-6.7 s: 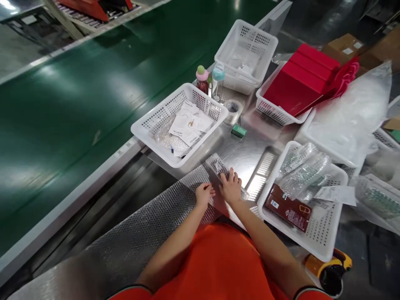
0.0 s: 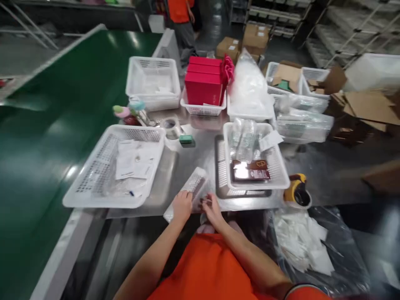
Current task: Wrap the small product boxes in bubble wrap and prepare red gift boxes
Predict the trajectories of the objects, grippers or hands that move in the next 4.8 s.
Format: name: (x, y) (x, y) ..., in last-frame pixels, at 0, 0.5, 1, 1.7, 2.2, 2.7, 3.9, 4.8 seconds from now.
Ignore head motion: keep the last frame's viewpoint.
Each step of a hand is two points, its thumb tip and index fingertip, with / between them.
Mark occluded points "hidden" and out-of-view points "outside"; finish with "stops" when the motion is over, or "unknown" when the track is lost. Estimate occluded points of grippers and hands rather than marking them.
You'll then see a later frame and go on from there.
slim maroon product box in bubble wrap: (187, 193) (195, 197) (195, 196) (196, 194) (195, 192) (188, 181) (196, 181) (219, 181)
yellow tape dispenser: (298, 192) (309, 194) (282, 232) (202, 203) (221, 226) (202, 204) (205, 198) hidden
left hand: (193, 195)/(195, 196) (200, 202)/(202, 199) (195, 206)/(199, 198) (190, 204)/(187, 193) (193, 202)/(189, 185) (191, 197)/(188, 178) (190, 198)/(188, 178) (217, 167)/(221, 170)
right hand: (202, 202)/(206, 193) (294, 197)/(304, 199) (288, 237)/(287, 241) (207, 198)/(212, 204) (226, 222)/(231, 231) (208, 201)/(211, 209) (211, 191)/(215, 199) unknown

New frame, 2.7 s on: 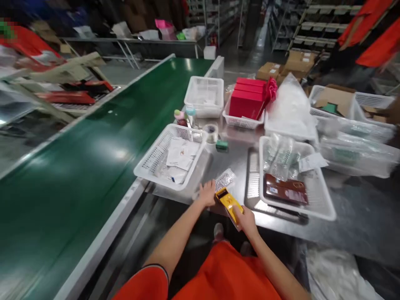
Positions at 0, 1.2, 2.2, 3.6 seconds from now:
slim maroon product box in bubble wrap: (216, 184) (223, 186) (251, 188) (371, 217)
slim maroon product box with white label: (286, 194) (286, 194) (286, 194) (290, 203)
yellow tape dispenser: (231, 207) (233, 202) hidden (398, 229)
left hand: (216, 200)/(216, 182) (216, 200)/(216, 182) (252, 175)/(253, 179) (281, 209)/(285, 187)
right hand: (236, 205)/(237, 215) (240, 197)/(241, 207) unknown

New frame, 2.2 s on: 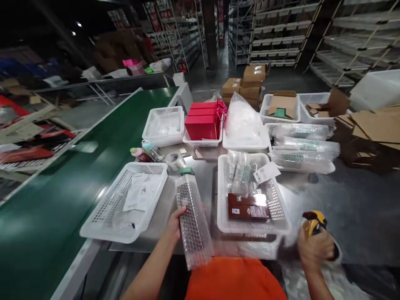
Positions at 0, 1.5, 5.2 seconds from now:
slim maroon product box in bubble wrap: (193, 221) (313, 217) hidden
slim maroon product box with white label: (249, 212) (253, 215) (189, 192)
slim maroon product box with gold logo: (248, 200) (244, 203) (195, 172)
left hand: (189, 206)/(200, 207) (244, 225)/(248, 199) unknown

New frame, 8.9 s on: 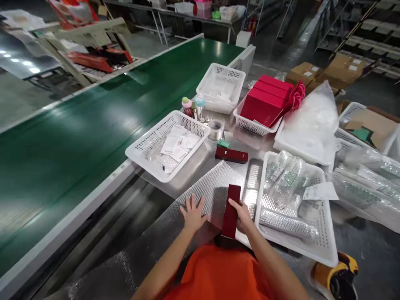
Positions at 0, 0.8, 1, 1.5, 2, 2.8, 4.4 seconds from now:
slim maroon product box with white label: (231, 212) (219, 190) (219, 191) stops
long bubble wrap sheet from a roll: (178, 220) (163, 225) (163, 225) (163, 225) (163, 225) (196, 197) (162, 229)
left hand: (206, 214)/(203, 196) (205, 214)/(203, 196) (206, 214)/(203, 196) (206, 180)/(206, 174) (210, 180)/(212, 175) unknown
right hand: (229, 200)/(230, 200) (210, 192)/(219, 184) (215, 197)/(220, 182) (217, 199)/(220, 184) (219, 199)/(220, 185) (241, 176)/(241, 173) (218, 204)/(213, 198)

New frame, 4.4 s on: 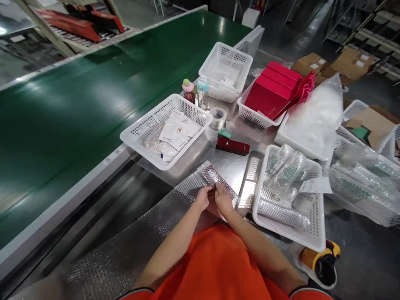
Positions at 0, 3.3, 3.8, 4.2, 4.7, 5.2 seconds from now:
slim maroon product box with white label: (218, 184) (210, 187) (199, 196) (224, 175) (222, 179) (215, 184)
long bubble wrap sheet from a roll: (164, 217) (154, 226) (143, 231) (163, 218) (159, 224) (148, 230)
left hand: (215, 185)/(213, 188) (204, 185)/(200, 191) unknown
right hand: (218, 194)/(213, 188) (209, 197)/(213, 184) (201, 206)/(196, 192) (225, 182)/(225, 166) (218, 186)/(219, 173) (212, 195)/(205, 185)

